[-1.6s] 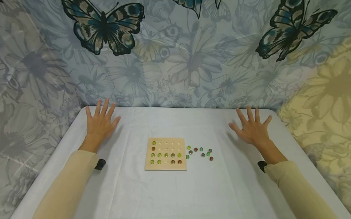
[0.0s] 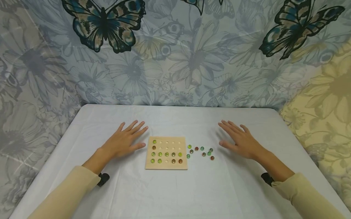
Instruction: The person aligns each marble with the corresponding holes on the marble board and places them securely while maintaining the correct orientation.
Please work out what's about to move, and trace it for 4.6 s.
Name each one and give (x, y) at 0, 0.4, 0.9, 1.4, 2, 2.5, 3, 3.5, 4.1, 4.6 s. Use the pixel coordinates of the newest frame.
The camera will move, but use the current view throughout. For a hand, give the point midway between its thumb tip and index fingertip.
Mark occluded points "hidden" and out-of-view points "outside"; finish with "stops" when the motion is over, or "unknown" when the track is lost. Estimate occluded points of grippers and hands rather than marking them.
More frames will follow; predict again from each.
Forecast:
dark olive glass marble: (211, 150) (211, 150) (211, 150) (211, 150) (211, 149) (210, 149) (204, 147) (196, 146) (185, 147) (180, 148)
left hand: (151, 136) (154, 143) (155, 147) unknown
right hand: (224, 133) (222, 140) (218, 146) (216, 149) (215, 149) (214, 148) (207, 147) (199, 146) (189, 147) (183, 148)

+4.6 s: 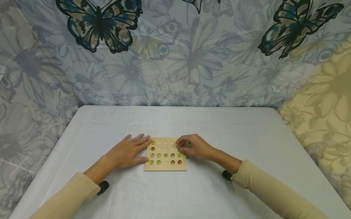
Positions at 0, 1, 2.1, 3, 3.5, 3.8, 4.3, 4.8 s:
reddish-brown glass marble: (211, 158) (211, 158) (211, 158) (208, 156) (198, 152) (193, 150) (185, 145) (179, 143)
right hand: (182, 149) (192, 143) (214, 156) (212, 157) (202, 153) (197, 150) (190, 145) (183, 142)

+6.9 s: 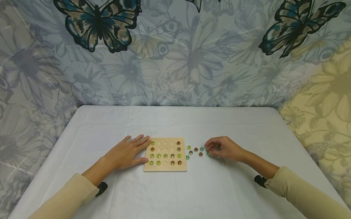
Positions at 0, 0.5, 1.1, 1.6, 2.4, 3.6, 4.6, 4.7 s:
green glass marble: (208, 153) (207, 153) (206, 150) (198, 147) (179, 147) (173, 149) stops
right hand: (212, 152) (212, 152) (210, 148) (202, 146) (183, 146) (176, 146) (202, 144) (204, 145)

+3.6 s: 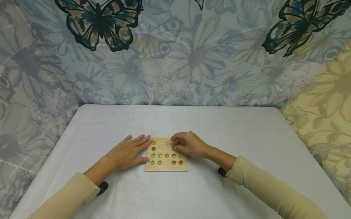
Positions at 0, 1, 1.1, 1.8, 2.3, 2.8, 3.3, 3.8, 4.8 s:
teal glass marble: (203, 149) (203, 149) (203, 149) (204, 149) (200, 146) (189, 140) (180, 141) (173, 141) (173, 143)
right hand: (177, 146) (204, 144) (206, 145) (207, 149) (203, 145) (193, 139) (183, 139) (176, 141) (187, 139)

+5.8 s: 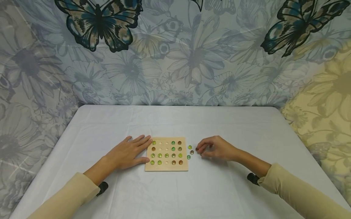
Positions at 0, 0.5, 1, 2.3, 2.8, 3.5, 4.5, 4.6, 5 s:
brown glass marble: (202, 155) (202, 154) (200, 150) (170, 146) (166, 148) stops
right hand: (204, 154) (205, 154) (204, 150) (173, 145) (168, 146) (169, 145) (196, 145) (197, 146) (199, 149)

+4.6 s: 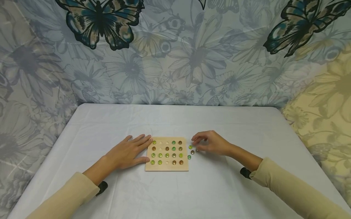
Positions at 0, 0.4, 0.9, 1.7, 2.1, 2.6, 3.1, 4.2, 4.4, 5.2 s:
dark red glass marble: (197, 150) (197, 149) (196, 148) (186, 142) (180, 138) (171, 139) (166, 142) stops
right hand: (198, 146) (200, 149) (199, 148) (190, 142) (183, 139) (174, 139) (170, 141) (179, 140) (185, 141) (197, 151)

